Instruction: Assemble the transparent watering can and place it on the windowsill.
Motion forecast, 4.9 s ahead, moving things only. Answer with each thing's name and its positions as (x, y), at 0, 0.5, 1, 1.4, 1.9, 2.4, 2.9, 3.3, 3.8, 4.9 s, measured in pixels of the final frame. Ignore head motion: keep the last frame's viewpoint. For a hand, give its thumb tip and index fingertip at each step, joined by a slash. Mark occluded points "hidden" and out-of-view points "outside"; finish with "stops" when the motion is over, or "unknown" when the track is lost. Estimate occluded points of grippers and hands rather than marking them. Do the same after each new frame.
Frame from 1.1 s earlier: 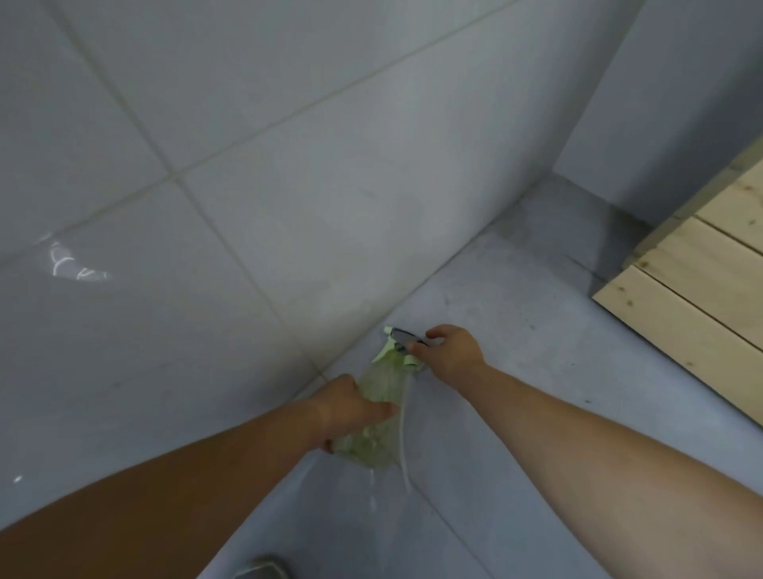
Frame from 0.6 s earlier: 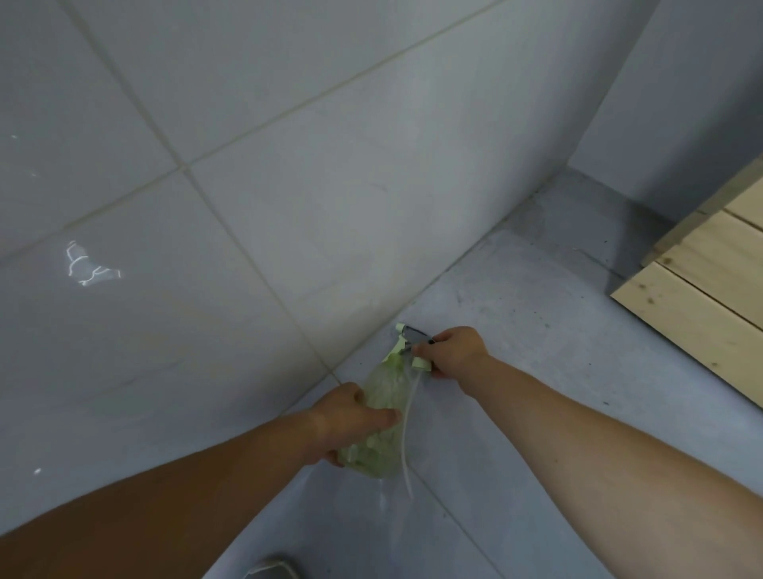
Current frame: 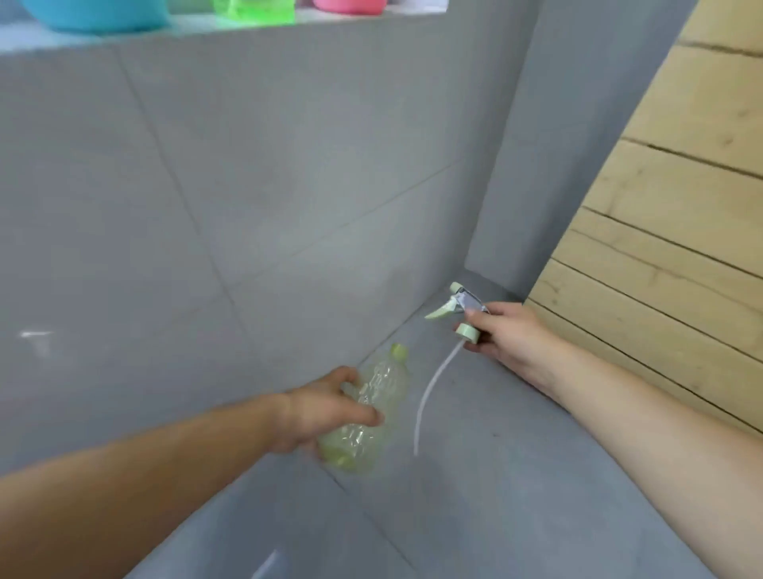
transparent yellow-green bottle: (368, 412) (383, 442) (428, 465) (461, 490) (458, 496) (458, 464) (460, 471) (463, 473) (466, 457) (456, 437)
gray and pale green spray head with tube: (469, 306) outside (746, 177) (585, 254) (576, 246) (587, 230) (585, 243) (583, 248) (588, 257) (565, 175)
left hand: (384, 418)/(369, 385) (415, 476)/(388, 393) (465, 509)/(432, 398) (500, 536)/(469, 424) (500, 521)/(484, 435) (489, 479)/(485, 420) (501, 504)/(483, 406) (515, 511)/(484, 406) (521, 514)/(461, 381) (527, 449)/(450, 394)
right hand: (466, 315)/(461, 319) outside (724, 205)/(690, 209) (576, 289)/(549, 281) (548, 312)/(525, 270) (550, 290)/(529, 253) (538, 298)/(526, 260) (531, 298)/(523, 262) (530, 287)/(529, 271) (553, 260)/(510, 240)

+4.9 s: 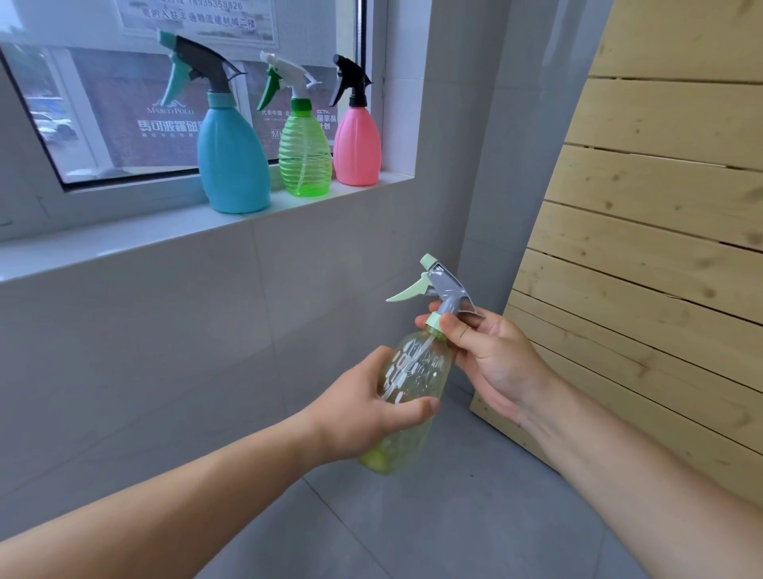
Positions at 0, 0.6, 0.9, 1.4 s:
transparent yellow-green bottle: (407, 399) (340, 298) (178, 175) (117, 163)
gray and pale green spray head with tube: (444, 286) (333, 167) outside (58, 5)
left hand: (435, 398)/(405, 382) (329, 278)/(336, 254) (165, 156)/(168, 124) (96, 141)/(91, 131)
right hand: (439, 319)/(428, 311) (357, 316)/(354, 269) (178, 182)/(203, 131) (118, 169)/(143, 128)

